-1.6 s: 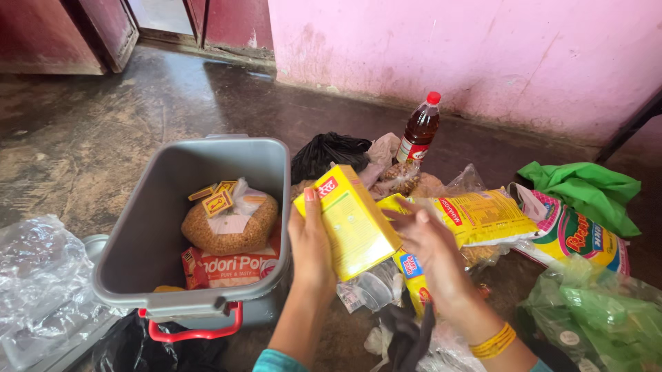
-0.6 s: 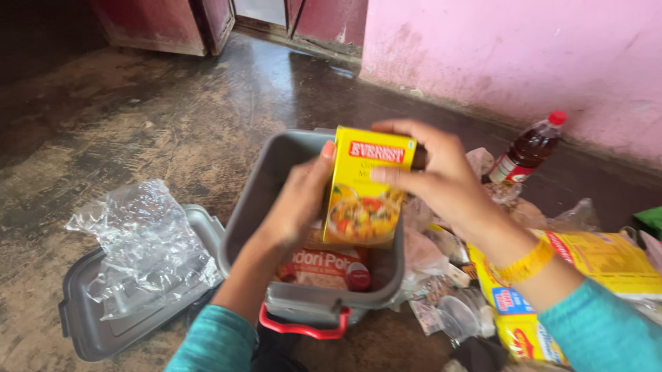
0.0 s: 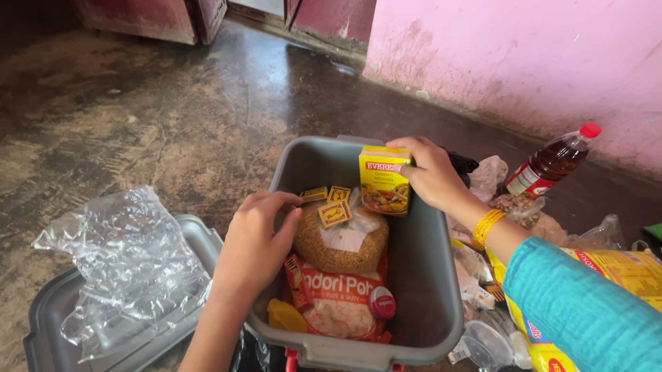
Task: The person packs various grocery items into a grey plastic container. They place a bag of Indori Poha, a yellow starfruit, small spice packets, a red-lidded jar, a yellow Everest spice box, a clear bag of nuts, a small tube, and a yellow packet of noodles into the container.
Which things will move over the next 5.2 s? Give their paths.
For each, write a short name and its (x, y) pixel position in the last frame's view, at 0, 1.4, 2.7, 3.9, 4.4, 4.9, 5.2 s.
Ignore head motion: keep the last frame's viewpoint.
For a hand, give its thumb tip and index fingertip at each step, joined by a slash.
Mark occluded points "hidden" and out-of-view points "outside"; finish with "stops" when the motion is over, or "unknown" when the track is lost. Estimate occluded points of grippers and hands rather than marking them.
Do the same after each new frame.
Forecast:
yellow Everest spice box: (385, 181) (379, 203) stops
clear bag of nuts: (517, 210) hidden (509, 202) (560, 348) (517, 318) (531, 351) (550, 362)
left hand: (298, 213)/(297, 203) (300, 235)/(291, 226) (515, 246)/(516, 238) (563, 286)/(545, 276) (500, 251)/(487, 249) (521, 333)/(525, 304) (536, 351)/(542, 312)
right hand: (400, 167)/(392, 145) (408, 166)/(394, 158) (526, 208)/(526, 198) (624, 297)/(617, 288) (594, 292)/(587, 293) (557, 364)/(564, 365) (562, 361)/(575, 354)

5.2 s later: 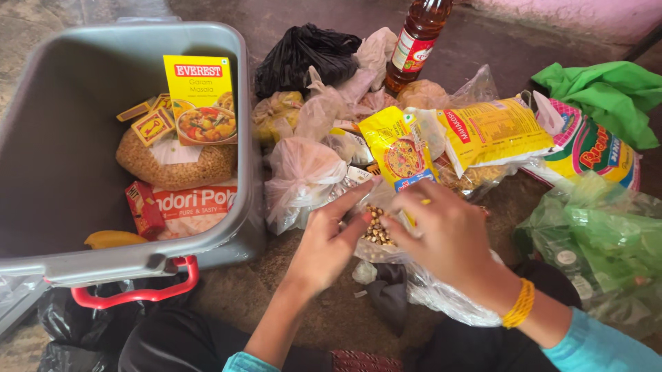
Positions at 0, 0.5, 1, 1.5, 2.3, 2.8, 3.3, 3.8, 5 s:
clear bag of nuts: (380, 225) (385, 216) (373, 211) (372, 213) (365, 204) (375, 208) (389, 212) (413, 136) (359, 159)
left hand: (365, 219)/(374, 181) (334, 202)/(327, 191) (394, 180)/(388, 128) (404, 118)/(406, 151) (387, 119)/(400, 137) (417, 157)/(434, 151) (429, 126)/(453, 99) (462, 187)/(431, 198) (350, 78)/(361, 80)
right hand: (388, 222)/(401, 212) (451, 216)/(416, 176) (444, 153)/(426, 125) (417, 119)/(391, 123) (434, 121)/(425, 89) (457, 84)/(408, 93) (435, 110)/(424, 87) (441, 64)/(446, 75) (385, 92)/(378, 84)

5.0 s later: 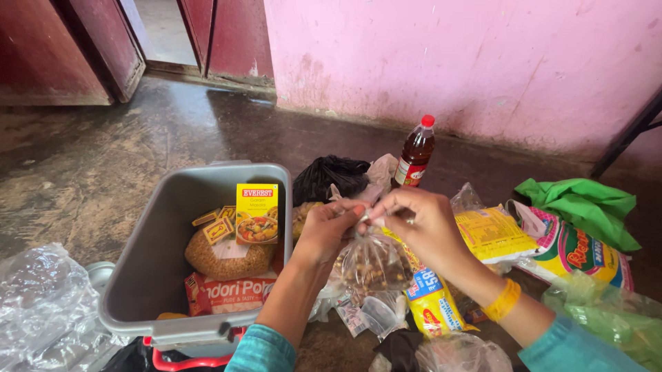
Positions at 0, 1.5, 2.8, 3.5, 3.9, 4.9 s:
clear bag of nuts: (369, 258) (321, 212) (252, 270) hidden hidden (258, 289)
small orange bottle with purple cap: (476, 315) (476, 315) (476, 315) (476, 315) (481, 308) (336, 248)
dark grey cloth: (399, 349) (399, 349) (399, 349) (399, 349) (399, 349) (397, 367)
left hand: (362, 207)/(369, 208) (361, 251)/(313, 185) (264, 254)/(263, 241) (310, 233)/(309, 223) (410, 285)/(406, 274) (351, 257)/(348, 236)
right hand: (383, 217)/(379, 213) (356, 179)/(347, 184) (274, 224)/(248, 209) (443, 221)/(436, 212) (490, 316)/(483, 308) outside/(380, 346)

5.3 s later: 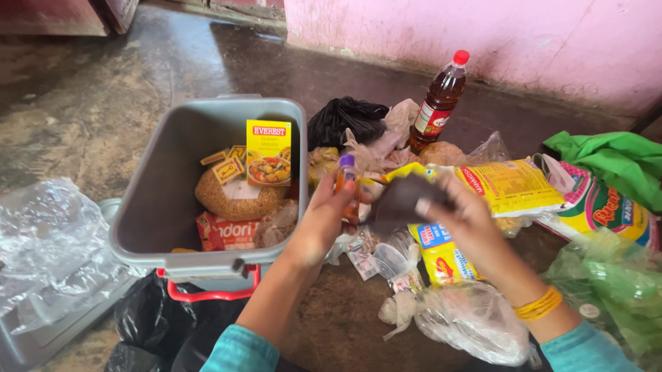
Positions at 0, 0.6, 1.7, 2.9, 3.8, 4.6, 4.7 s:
small orange bottle with purple cap: (349, 188) hidden (244, 158) (230, 136) stops
small tube with teal cap: hidden hidden hidden hidden (377, 175) (378, 207) (367, 210)
dark grey cloth: (405, 202) (372, 133) (371, 260) (371, 260) (371, 260) hidden hidden
left hand: (352, 184)/(358, 176) (378, 182)/(391, 179) (243, 172)/(226, 143) (199, 172)/(198, 163) (361, 183)/(368, 184) (381, 214)/(383, 214) (374, 213)/(377, 212)
right hand: (420, 209)/(420, 199) (370, 143)/(364, 134) (248, 133)/(243, 129) (360, 84)/(343, 73) (391, 182)/(386, 169) (409, 219)/(413, 198) (395, 287)/(394, 266)

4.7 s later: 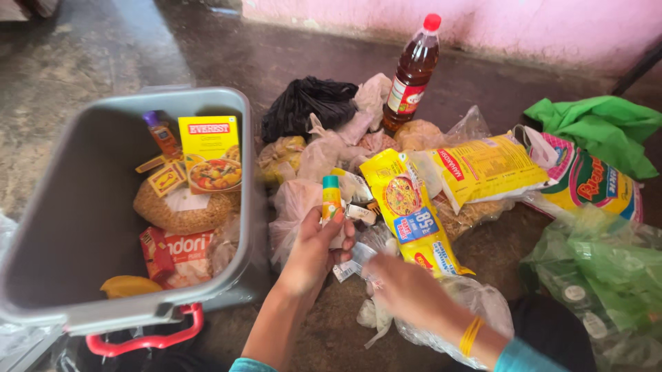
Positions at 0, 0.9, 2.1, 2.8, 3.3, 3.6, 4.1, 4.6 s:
small tube with teal cap: (332, 209) (324, 224) (328, 164) (297, 178) (205, 161) (157, 157) (144, 172) (144, 172)
dark grey cloth: hidden hidden (392, 205) (389, 192) (360, 246) stops
left hand: (341, 213)/(345, 211) (315, 214)/(336, 210) (312, 176)/(333, 181) (256, 205)/(264, 192) (116, 189)/(104, 169) (45, 191)/(43, 177) (80, 193)/(83, 189) (310, 187)/(306, 180)
right hand: (373, 291)/(371, 267) (352, 255)/(347, 250) (379, 210)/(370, 197) (367, 175)/(378, 182) (206, 146)/(209, 138) (131, 139)/(148, 130) (211, 95)/(206, 83) (395, 163)/(395, 155)

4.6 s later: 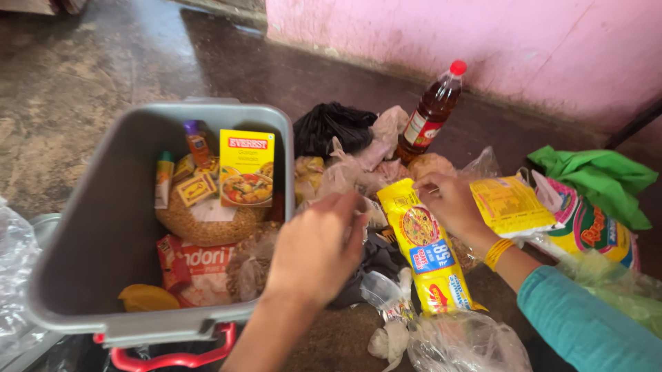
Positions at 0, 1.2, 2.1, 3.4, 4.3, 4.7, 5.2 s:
yellow Maggi noodle packet: (426, 248) (386, 220) (413, 207) (449, 232) (448, 214) (454, 221) (429, 229)
dark grey cloth: (374, 263) hidden (452, 201) hidden (501, 308) stops
left hand: (361, 214)/(355, 207) (367, 197)/(374, 193) (362, 183)/(383, 172) (381, 188)/(404, 172) (401, 173)/(426, 178) (413, 177)/(435, 186) (381, 183)/(405, 179)
right hand: (420, 193)/(419, 185) (460, 213)/(454, 206) (473, 233)/(454, 203) (501, 252)/(513, 195) (484, 229)/(474, 218) (450, 243)/(432, 222) (478, 223)/(481, 206)

